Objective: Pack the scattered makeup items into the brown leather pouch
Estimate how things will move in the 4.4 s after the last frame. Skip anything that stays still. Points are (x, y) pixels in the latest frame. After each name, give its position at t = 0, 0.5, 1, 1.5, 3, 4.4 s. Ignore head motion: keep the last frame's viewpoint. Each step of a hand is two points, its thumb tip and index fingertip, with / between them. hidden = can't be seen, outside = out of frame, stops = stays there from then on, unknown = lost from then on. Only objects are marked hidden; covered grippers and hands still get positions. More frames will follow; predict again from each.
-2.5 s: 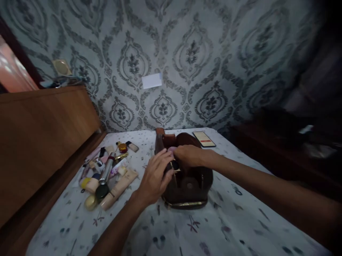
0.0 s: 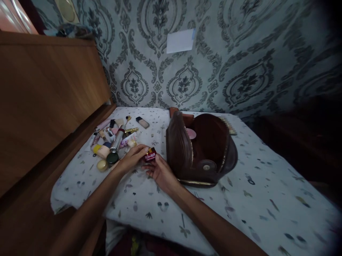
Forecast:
red jar with gold lid: (150, 155) (149, 156) (149, 155) (149, 155) (148, 155) (208, 129)
left hand: (151, 147)/(152, 151) (150, 148)/(150, 152) (150, 148)/(150, 152) (148, 150)/(150, 151) (144, 150)/(149, 149) (153, 139)/(156, 134)
right hand: (156, 155)/(150, 155) (155, 154)/(148, 155) (155, 155)/(148, 156) (155, 155)/(149, 153) (155, 155)/(147, 156) (187, 146)/(189, 125)

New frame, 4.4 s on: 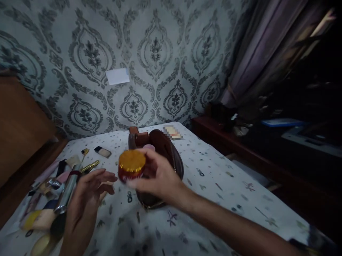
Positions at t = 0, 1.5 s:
red jar with gold lid: (131, 166) (145, 145)
left hand: (96, 185)/(105, 171) (122, 191)/(126, 190)
right hand: (127, 183)/(129, 156) (142, 139)/(145, 138)

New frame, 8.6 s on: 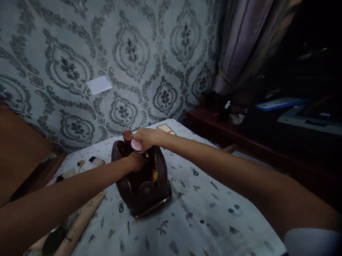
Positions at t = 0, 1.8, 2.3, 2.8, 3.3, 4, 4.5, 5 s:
container with flat pink lid: (136, 145) (136, 150) (137, 154) stops
left hand: (148, 167)/(149, 161) (137, 175)/(132, 176) (130, 170)/(128, 176) (125, 177)/(127, 173) (122, 180)/(128, 172) stops
right hand: (145, 151)/(135, 143) (143, 154)/(134, 149) (141, 163)/(138, 155) (135, 158)/(137, 154) (139, 159)/(140, 155) (149, 166)/(133, 151) (149, 165)/(133, 149) (147, 164)/(135, 147)

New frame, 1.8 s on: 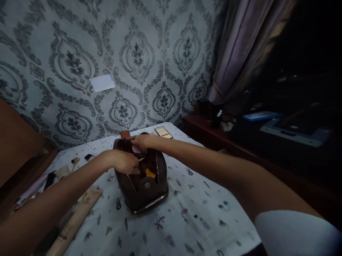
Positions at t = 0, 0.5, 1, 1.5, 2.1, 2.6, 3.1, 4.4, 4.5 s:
container with flat pink lid: (136, 149) (137, 153) (136, 153) (137, 152) (137, 155) (137, 154) (137, 153) (130, 155) (130, 155)
left hand: (138, 173)/(133, 174) (133, 166)/(130, 173) (129, 172)/(131, 170) (127, 175)/(132, 168) (127, 175)/(132, 168) (127, 175)/(133, 168) (127, 174)/(133, 168) (96, 196)/(101, 186) (90, 197)/(95, 188)
right hand: (143, 153)/(134, 148) (141, 162)/(137, 154) (134, 157)/(136, 153) (138, 158)/(139, 154) (147, 166)/(132, 150) (147, 164)/(132, 148) (145, 163)/(134, 147) (131, 153)/(139, 157) (128, 154)/(137, 158)

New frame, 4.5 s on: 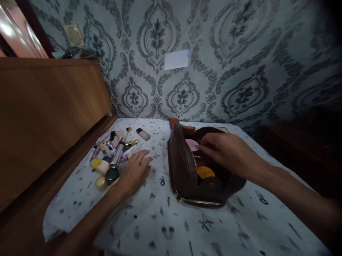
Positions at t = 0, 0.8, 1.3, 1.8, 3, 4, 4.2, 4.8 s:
silver bottle with dark red band: (118, 154) (134, 147) (144, 157) (154, 159) stops
beige jar with navy lid: (104, 166) (104, 166) (104, 166) (104, 166) (116, 176) (135, 185) stops
rounded pink jar: (115, 144) (115, 144) (115, 144) (115, 144) (115, 144) (117, 145) (115, 144) (112, 135)
left hand: (147, 165)/(152, 159) (132, 159)/(133, 150) (137, 155)/(137, 153) unknown
right hand: (197, 143)/(206, 152) (151, 189)/(155, 200) (150, 188)/(150, 195) (150, 195)/(148, 200) (149, 197)/(145, 194) (151, 196)/(144, 192) (152, 195)/(144, 193) (152, 193)/(143, 187)

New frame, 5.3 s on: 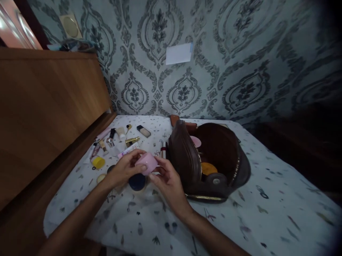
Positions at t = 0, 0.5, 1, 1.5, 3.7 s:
rounded pink jar: (146, 164) (151, 164) (153, 166) (202, 147) hidden
left hand: (148, 167)/(149, 155) (146, 156)/(154, 157) (148, 163)/(149, 149) (171, 158)/(165, 133) (144, 173)/(143, 168)
right hand: (149, 173)/(152, 158) (151, 172)/(156, 158) (152, 176)/(159, 155) (203, 159)/(204, 122) unknown

